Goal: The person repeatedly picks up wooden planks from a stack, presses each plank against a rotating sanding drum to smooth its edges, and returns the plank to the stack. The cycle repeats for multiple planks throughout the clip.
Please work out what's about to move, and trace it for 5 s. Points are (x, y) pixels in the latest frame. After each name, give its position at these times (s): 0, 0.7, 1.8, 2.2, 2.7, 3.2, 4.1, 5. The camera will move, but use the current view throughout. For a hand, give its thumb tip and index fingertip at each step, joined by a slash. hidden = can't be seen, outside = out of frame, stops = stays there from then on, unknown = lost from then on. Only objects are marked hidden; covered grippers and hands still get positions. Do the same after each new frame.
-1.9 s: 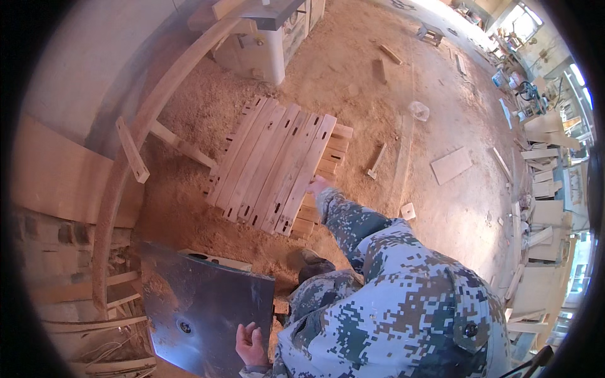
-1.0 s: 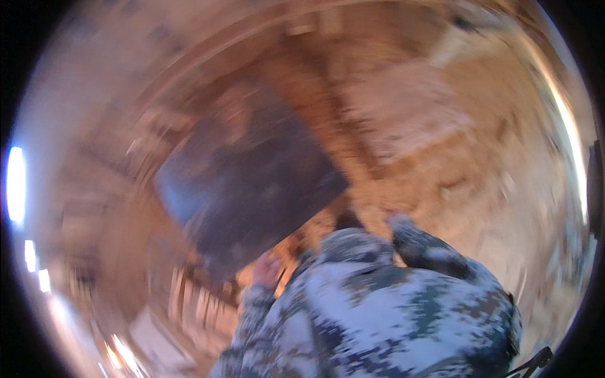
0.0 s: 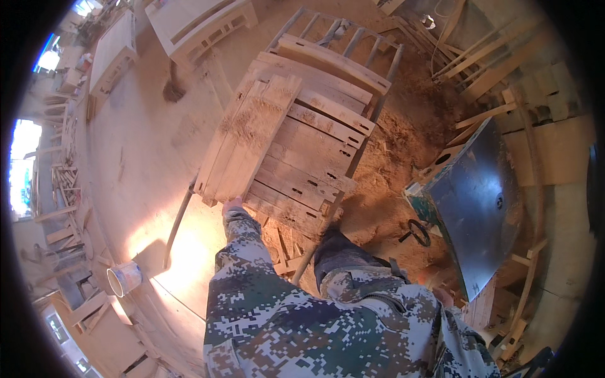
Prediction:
light wooden plank with slots: (266, 138) (299, 139) (336, 168) (456, 256) (478, 251) (460, 230) (480, 276) (500, 245)
left hand: (239, 202)/(233, 202) (302, 192)/(295, 181) (336, 230)/(329, 209) (377, 257)/(400, 246) (426, 248)/(444, 237) (322, 271)/(327, 259) (330, 247)/(330, 240) (485, 258)/(487, 256)
right hand: (431, 299)/(432, 288) (417, 311)/(421, 300) (414, 279)/(414, 269) (434, 267)/(446, 249) (468, 247)/(476, 232) (452, 228)/(455, 216) (472, 269)/(479, 261) (451, 292)/(463, 287)

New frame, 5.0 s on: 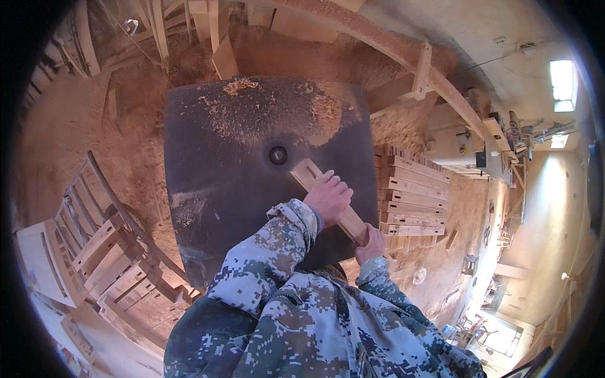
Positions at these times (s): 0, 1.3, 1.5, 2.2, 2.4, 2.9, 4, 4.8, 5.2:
light wooden plank with slots: (334, 204) (317, 208) (317, 212) (326, 200) (324, 202) (312, 211) (306, 209) (290, 188) (269, 173)
left hand: (346, 203)/(347, 196) (328, 202)/(325, 197) (329, 208)/(328, 200) (334, 193)/(333, 187) (331, 195)/(330, 189) (319, 200)/(320, 194) (235, 153)/(227, 145) (211, 134)/(204, 128) (157, 126)/(152, 127)
right hand: (357, 243)/(367, 224) (346, 247)/(353, 228) (344, 253)/(353, 232) (351, 246)/(359, 224) (348, 249)/(356, 227) (339, 256)/(348, 231) (364, 260)/(370, 241) (363, 233)/(363, 222) (350, 196)/(351, 177)

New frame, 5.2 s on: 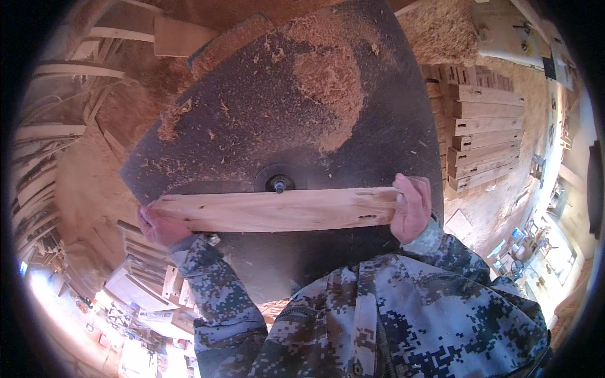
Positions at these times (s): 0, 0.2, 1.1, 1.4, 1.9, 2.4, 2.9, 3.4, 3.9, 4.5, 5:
light wooden plank with slots: (278, 211) (258, 215) (256, 229) (256, 230) (251, 238) (241, 238) (247, 240) (251, 243) (258, 225) (255, 234) (253, 235)
left hand: (140, 209)/(139, 202) (134, 216)/(137, 213) (162, 257)/(169, 253) (166, 260)/(172, 253) (169, 270)/(175, 261) (161, 267)/(166, 256) (168, 274)/(171, 265) (185, 270)/(182, 268) (171, 247)/(182, 248) (173, 259)/(178, 254) (173, 262)/(177, 260)
right hand: (400, 197)/(397, 176) (374, 194)/(363, 169) (348, 177)/(323, 150) (347, 178)/(329, 154) (330, 186)/(308, 168) (326, 179)/(310, 166) (311, 190)/(290, 178) (315, 202)/(307, 200) (346, 157)/(340, 136) (341, 163)/(325, 142) (330, 171)/(312, 154)

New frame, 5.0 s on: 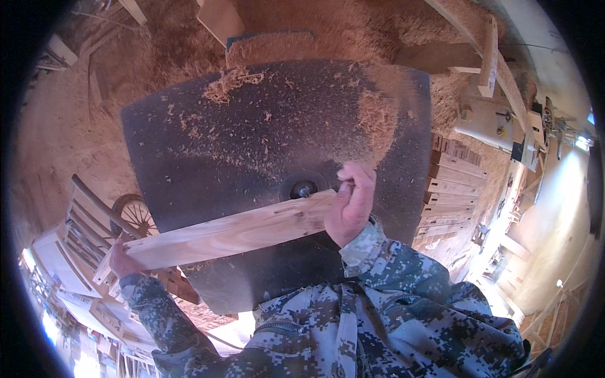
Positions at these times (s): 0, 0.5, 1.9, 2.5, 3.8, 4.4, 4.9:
light wooden plank with slots: (232, 234) (213, 250) (403, 279) (448, 303) (356, 223) (360, 209) (351, 218)
left hand: (119, 243)/(123, 242) (129, 275)/(123, 265) (380, 295)/(389, 297) (394, 281)/(426, 283) (357, 233)/(352, 222) (374, 209)/(357, 206) (363, 220)/(348, 220)
right hand: (346, 185)/(344, 165) (313, 207)/(307, 193) (380, 294)/(381, 253) (466, 345)/(490, 303) (394, 256)/(407, 244) (382, 263)/(396, 251) (386, 265)/(395, 251)

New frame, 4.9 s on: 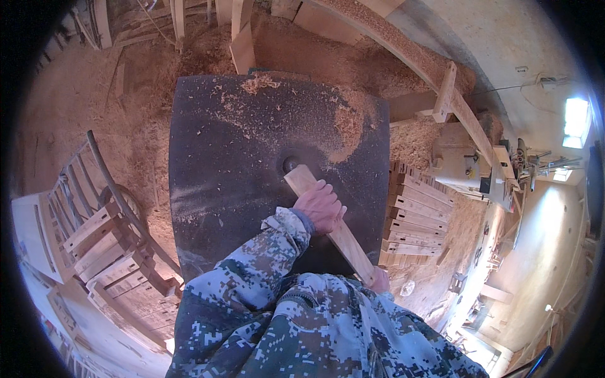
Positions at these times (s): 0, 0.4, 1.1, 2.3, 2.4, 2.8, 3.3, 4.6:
light wooden plank with slots: (332, 225) (339, 222) (334, 223) (335, 221) (331, 224) (343, 219) (341, 216) (340, 240)
left hand: (343, 210)/(331, 212) (357, 215)/(347, 214) (347, 210)/(336, 212) (350, 209)/(341, 210) (348, 211)/(338, 213) (357, 212)/(350, 211) (351, 209)/(345, 209) (275, 194)/(263, 181)
right hand: (362, 281)/(371, 267) (367, 285)/(377, 262) (363, 279)/(372, 260) (362, 273)/(369, 255) (361, 274)/(367, 256) (366, 275)/(377, 253) (365, 271)/(370, 255) (380, 270)/(383, 262)

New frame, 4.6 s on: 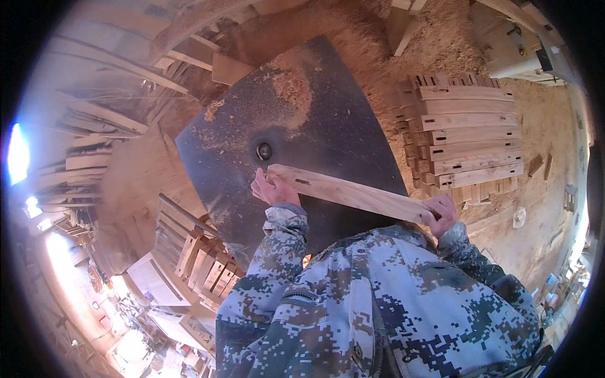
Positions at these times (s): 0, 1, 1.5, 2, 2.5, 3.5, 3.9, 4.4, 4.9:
light wooden plank with slots: (352, 195) (321, 181) (277, 169) (242, 181) (239, 198) (334, 197) (326, 188) (320, 175) (321, 169)
left hand: (271, 176)/(259, 170) (242, 169)/(228, 166) (206, 172)/(196, 168) (180, 197)/(181, 191) (190, 206)/(187, 203) (261, 172)/(246, 164) (249, 171)/(235, 167) (238, 178)/(228, 173) (236, 177)/(228, 174)
right hand: (424, 215)/(426, 204) (409, 191)/(406, 184) (372, 153)/(364, 136) (278, 162)/(266, 133) (288, 187)/(279, 177) (429, 216)/(428, 214) (430, 196)/(429, 194) (430, 166)/(428, 162) (429, 151)/(427, 146)

